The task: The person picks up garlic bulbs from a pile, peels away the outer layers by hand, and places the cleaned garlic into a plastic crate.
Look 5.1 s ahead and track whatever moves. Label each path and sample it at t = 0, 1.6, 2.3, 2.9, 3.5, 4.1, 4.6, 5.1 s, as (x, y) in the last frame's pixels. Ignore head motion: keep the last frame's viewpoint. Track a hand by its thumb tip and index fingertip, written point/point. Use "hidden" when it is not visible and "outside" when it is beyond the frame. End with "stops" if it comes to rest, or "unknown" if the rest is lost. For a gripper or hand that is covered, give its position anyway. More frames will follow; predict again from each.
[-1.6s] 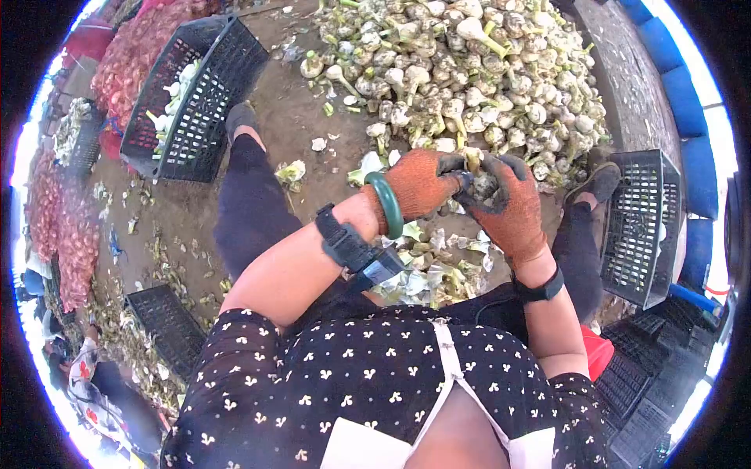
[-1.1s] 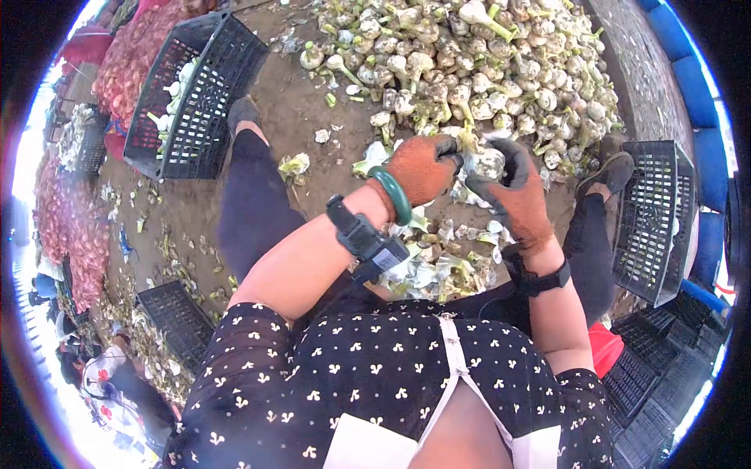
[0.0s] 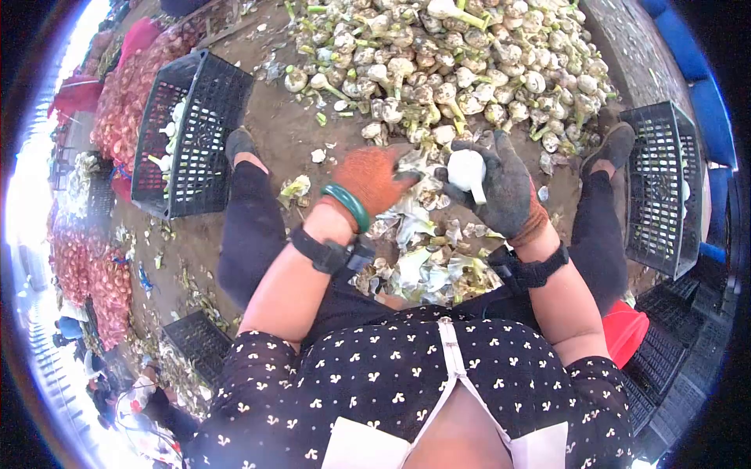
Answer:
small metal knife: hidden hidden (236, 185) (303, 168) (439, 170) hidden hidden hidden
garlic bulb with long stem: hidden hidden hidden (380, 144) (466, 173) (467, 168) (466, 137) (473, 180)
left hand: (407, 170)/(403, 154) (331, 200)/(339, 191) (229, 162)/(232, 146) (299, 180)/(306, 171) (445, 170)/(449, 172) (443, 162)/(451, 161) (452, 170)/(455, 152) (389, 126)/(384, 119)
right hand: (478, 148)/(452, 151) (401, 196)/(396, 188) (386, 181)/(387, 170) (389, 138)/(375, 139) (475, 194)/(463, 149) (477, 174)/(461, 150) (493, 148)/(469, 140) (479, 167)/(457, 175)

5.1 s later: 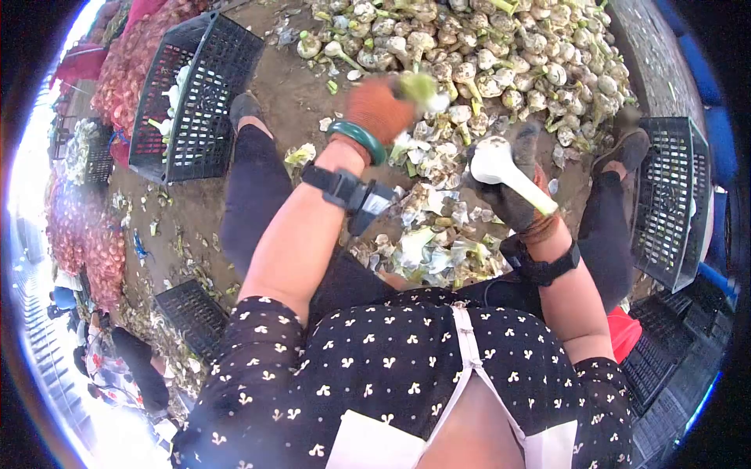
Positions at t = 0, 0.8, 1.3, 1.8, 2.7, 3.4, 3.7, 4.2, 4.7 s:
small metal knife: hidden hidden (366, 162) (337, 150) (411, 136) (454, 128) hidden hidden hidden
garlic bulb with long stem: (495, 162) (479, 150) (318, 74) hidden hidden hidden hidden hidden hidden
garlic bulb with short stem: hidden hidden hidden hidden (454, 132) (497, 138) (502, 147) (509, 148) (480, 151)
left hand: (410, 96)/(404, 89) (465, 159)/(449, 142) (253, 92)/(302, 81) (333, 122)/(337, 103) (405, 141)/(417, 114) (467, 142)/(467, 133) (471, 146)/(470, 135) (457, 139)/(457, 129) (459, 156)/(467, 132)
right hand: (503, 149)/(479, 154) (494, 141)/(483, 135) (478, 193)/(468, 175) (428, 171)/(429, 157) (451, 145)/(459, 113) (493, 154)/(497, 115) (489, 158)/(486, 132) (522, 114)/(499, 117) (475, 162)/(459, 140)

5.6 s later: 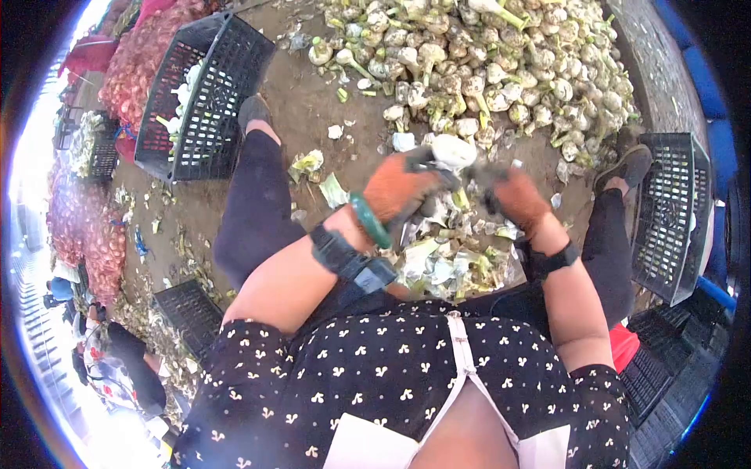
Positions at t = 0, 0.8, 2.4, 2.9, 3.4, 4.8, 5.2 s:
small metal knife: hidden (374, 133) (468, 145) hidden hidden hidden (423, 248)
garlic bulb with long stem: hidden hidden (500, 188) (512, 143) (528, 181) (564, 170) (718, 177)
left hand: (435, 180)/(439, 163) (385, 140)/(391, 127) (485, 170)/(486, 157) (474, 152)/(481, 144) (417, 138)/(409, 129) (492, 196)/(491, 171) (423, 265)/(430, 254)
right hand: (485, 177)/(484, 169) (474, 100)/(489, 90) (516, 155)/(490, 146) (538, 136)/(499, 131) (548, 149)/(511, 154) (566, 170)/(556, 156) (538, 83)/(542, 70)

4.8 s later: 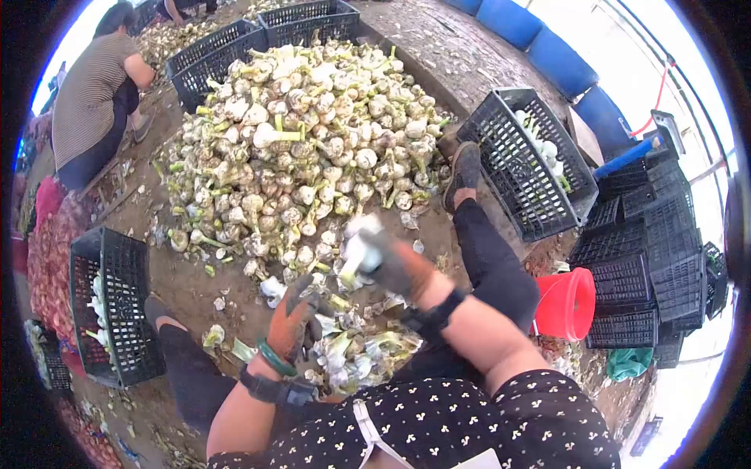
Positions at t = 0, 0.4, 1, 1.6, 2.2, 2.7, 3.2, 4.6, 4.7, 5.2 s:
garlic bulb with long stem: (363, 244) (502, 111) hidden hidden hidden hidden hidden hidden hidden hidden
garlic bulb with long stem: hidden hidden hidden (290, 287) (302, 288) (302, 291) (305, 281) (283, 285) (280, 285) (287, 296)
left hand: (315, 304)/(314, 283) (327, 372)/(330, 361) (278, 330)/(278, 319) (277, 295)/(280, 283) (288, 293)/(287, 279) (285, 297)/(284, 287) (233, 276)/(236, 270) (282, 317)/(292, 286) (280, 314)/(292, 286) (284, 320)/(291, 298)
right hand: (367, 240)/(358, 234) (316, 187)/(320, 171) (278, 224)/(277, 222) (288, 302)/(279, 260) (309, 304)/(289, 266) (305, 283)/(289, 275) (301, 262)/(291, 266) (334, 291)/(326, 265) (323, 296)/(308, 262) (333, 285)/(316, 249)

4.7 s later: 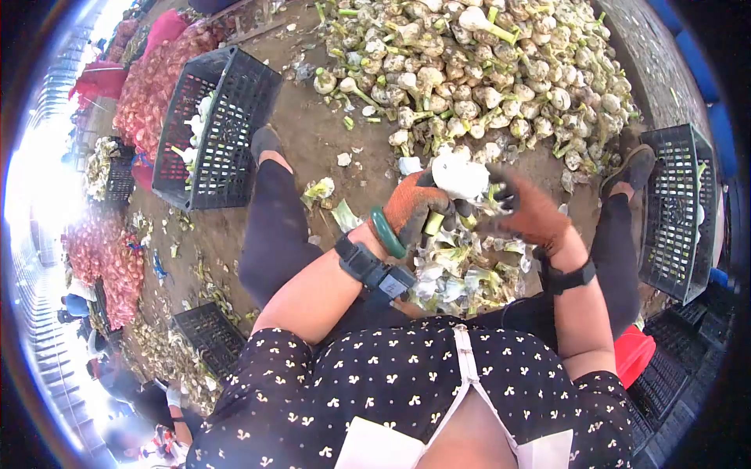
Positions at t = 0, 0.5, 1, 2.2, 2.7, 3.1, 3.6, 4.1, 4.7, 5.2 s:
garlic bulb with long stem: (460, 175) (460, 190) (692, 165) hidden hidden hidden hidden hidden hidden hidden
garlic bulb with long stem: hidden hidden hidden (473, 131) (476, 148) (473, 164) (478, 177) (484, 173) (470, 176) (462, 193)
left hand: (445, 206)/(469, 182) (445, 215)/(460, 194) (470, 239)/(475, 241) (447, 168)/(447, 149) (455, 157)/(461, 164) (450, 158)/(451, 160) (452, 164)/(449, 160) (427, 153)/(433, 149) (446, 181)/(446, 155) (459, 220)/(452, 181)
right hand: (490, 210)/(492, 166) (501, 204)/(502, 157) (688, 172)/(677, 148) (480, 138)/(474, 113) (483, 171)/(482, 124) (478, 183)/(468, 142) (503, 152)/(466, 150) (516, 133)/(483, 145) (477, 180)/(463, 157) (490, 172)/(469, 171)

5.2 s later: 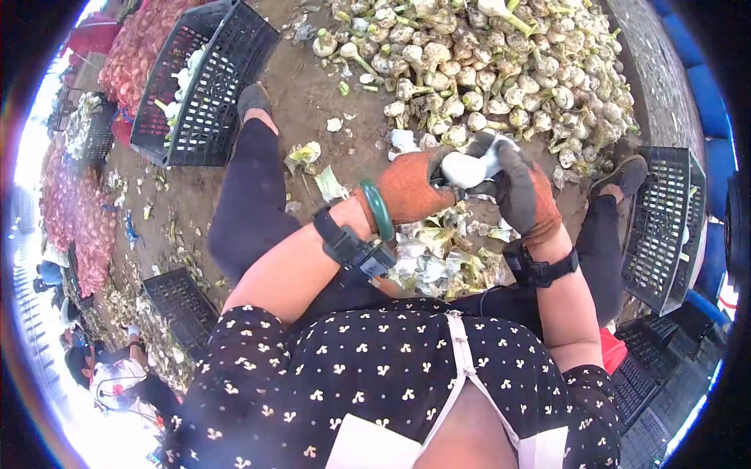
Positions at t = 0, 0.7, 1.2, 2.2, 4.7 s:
small metal knife: hidden hidden hidden (458, 140) (379, 177)
garlic bulb with long stem: hidden hidden (518, 116) (502, 150) hidden
left hand: (461, 197)/(456, 156) (372, 146)/(381, 137) (414, 171)/(417, 158) (465, 146)/(470, 145) (381, 178)/(389, 169)
right hand: (500, 151)/(475, 148) (485, 135)/(491, 126) (511, 112)/(505, 105) (500, 169)/(501, 133) (433, 114)/(446, 102)

